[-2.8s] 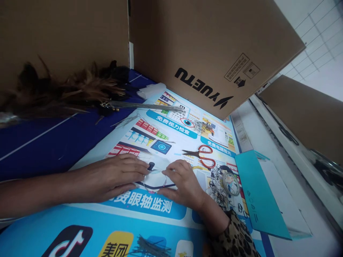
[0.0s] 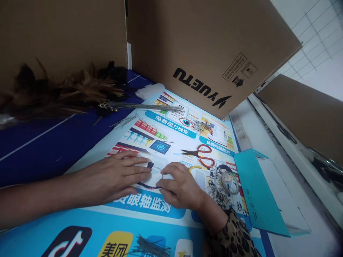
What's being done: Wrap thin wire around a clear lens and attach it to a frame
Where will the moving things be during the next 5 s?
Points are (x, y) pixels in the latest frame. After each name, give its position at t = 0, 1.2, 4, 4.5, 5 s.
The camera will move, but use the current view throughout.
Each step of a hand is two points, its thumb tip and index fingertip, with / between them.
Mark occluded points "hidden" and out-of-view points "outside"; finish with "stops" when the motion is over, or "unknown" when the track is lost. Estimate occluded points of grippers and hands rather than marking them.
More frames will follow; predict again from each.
left hand: (138, 188)/(151, 179) (140, 189)/(148, 183) (137, 186)/(138, 188) (137, 186)/(148, 181) (137, 183)/(144, 187)
right hand: (160, 189)/(157, 186) (155, 197)/(155, 193) (155, 194)/(155, 191) (157, 188)/(156, 185) (154, 192)/(154, 187)

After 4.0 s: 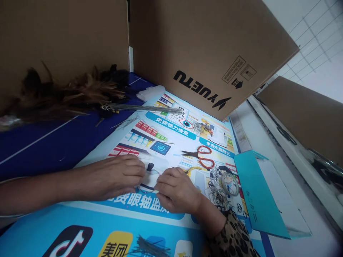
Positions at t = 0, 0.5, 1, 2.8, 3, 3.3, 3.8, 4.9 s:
left hand: (137, 186)/(138, 189) (137, 186)/(148, 181) (137, 184)/(144, 187) unknown
right hand: (155, 195)/(155, 191) (157, 189)/(156, 185) (154, 192)/(154, 188) (155, 187)/(151, 185) (156, 186)/(154, 186) (156, 186)/(154, 187) (157, 189)/(159, 189) (163, 182)/(157, 176)

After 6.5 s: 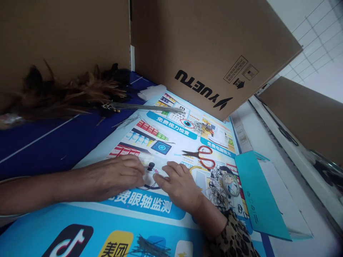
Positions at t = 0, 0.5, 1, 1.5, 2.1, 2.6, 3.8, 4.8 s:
clear piece with thin wire loop: (149, 177) (150, 177) (150, 177) (148, 178) (145, 176) (143, 174) (153, 166) (146, 164)
left hand: (134, 182)/(146, 187) (134, 175)/(148, 180) (132, 187)/(145, 189) (136, 177)/(145, 177) (129, 173)/(133, 177) (128, 177)/(140, 170) (146, 177)/(158, 172) (136, 123)/(128, 123)
right hand: (160, 181)/(155, 176) (161, 181)/(158, 180) (163, 179)/(157, 178) (161, 178)/(156, 176) (160, 183)/(155, 180) (164, 181)/(157, 179) (170, 178)/(161, 178) (172, 179)/(161, 178)

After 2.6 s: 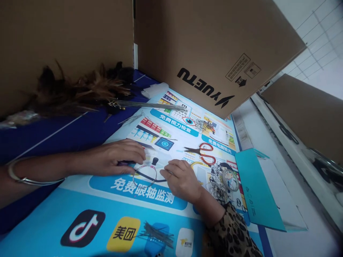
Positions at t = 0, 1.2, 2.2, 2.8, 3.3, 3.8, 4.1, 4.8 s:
clear piece with thin wire loop: (147, 168) (156, 161) (149, 160) stops
left hand: (134, 171)/(145, 165) (151, 170)/(162, 167) (140, 121)/(133, 120) unknown
right hand: (167, 174)/(160, 173) (173, 172)/(165, 172) stops

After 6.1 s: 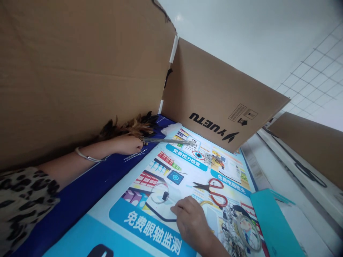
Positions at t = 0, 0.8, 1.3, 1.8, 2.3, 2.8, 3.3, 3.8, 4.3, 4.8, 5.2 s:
bundle of short gray wires: hidden outside outside outside outside (168, 249) (173, 204) (177, 211) (162, 220) (160, 218) (172, 215)
right hand: (180, 212)/(170, 211) (181, 212)/(174, 204) (177, 211)/(171, 204) (174, 212)/(169, 207) (174, 212)/(168, 206) (173, 214)/(167, 207) (177, 211)/(174, 218) (173, 217)/(168, 218) (166, 226)/(161, 227) (165, 221)/(163, 229) (161, 222)/(170, 238)

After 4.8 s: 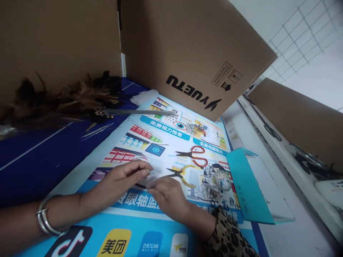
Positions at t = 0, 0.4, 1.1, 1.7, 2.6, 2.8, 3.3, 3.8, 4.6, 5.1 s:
bundle of short gray wires: (143, 187) (155, 183) (149, 181) (154, 180) (147, 194) (147, 198) (149, 191) (151, 185) (155, 182) (152, 179)
left hand: (148, 171)/(150, 172) (151, 184)/(155, 187) (152, 172)/(147, 180) (150, 181)/(151, 186) (142, 195)/(139, 205) (142, 196)/(138, 207) (144, 174)/(145, 180) (147, 189)/(148, 201) (151, 186)/(143, 206) (149, 184)/(139, 202)
right hand: (148, 189)/(148, 195) (143, 192)/(155, 200) (144, 192)/(150, 199) (157, 181)/(152, 178) (148, 201)/(148, 201) (143, 204)/(147, 199) (148, 192)/(152, 196) (154, 183)/(155, 189) (149, 185)/(157, 191) (150, 185)/(154, 188)

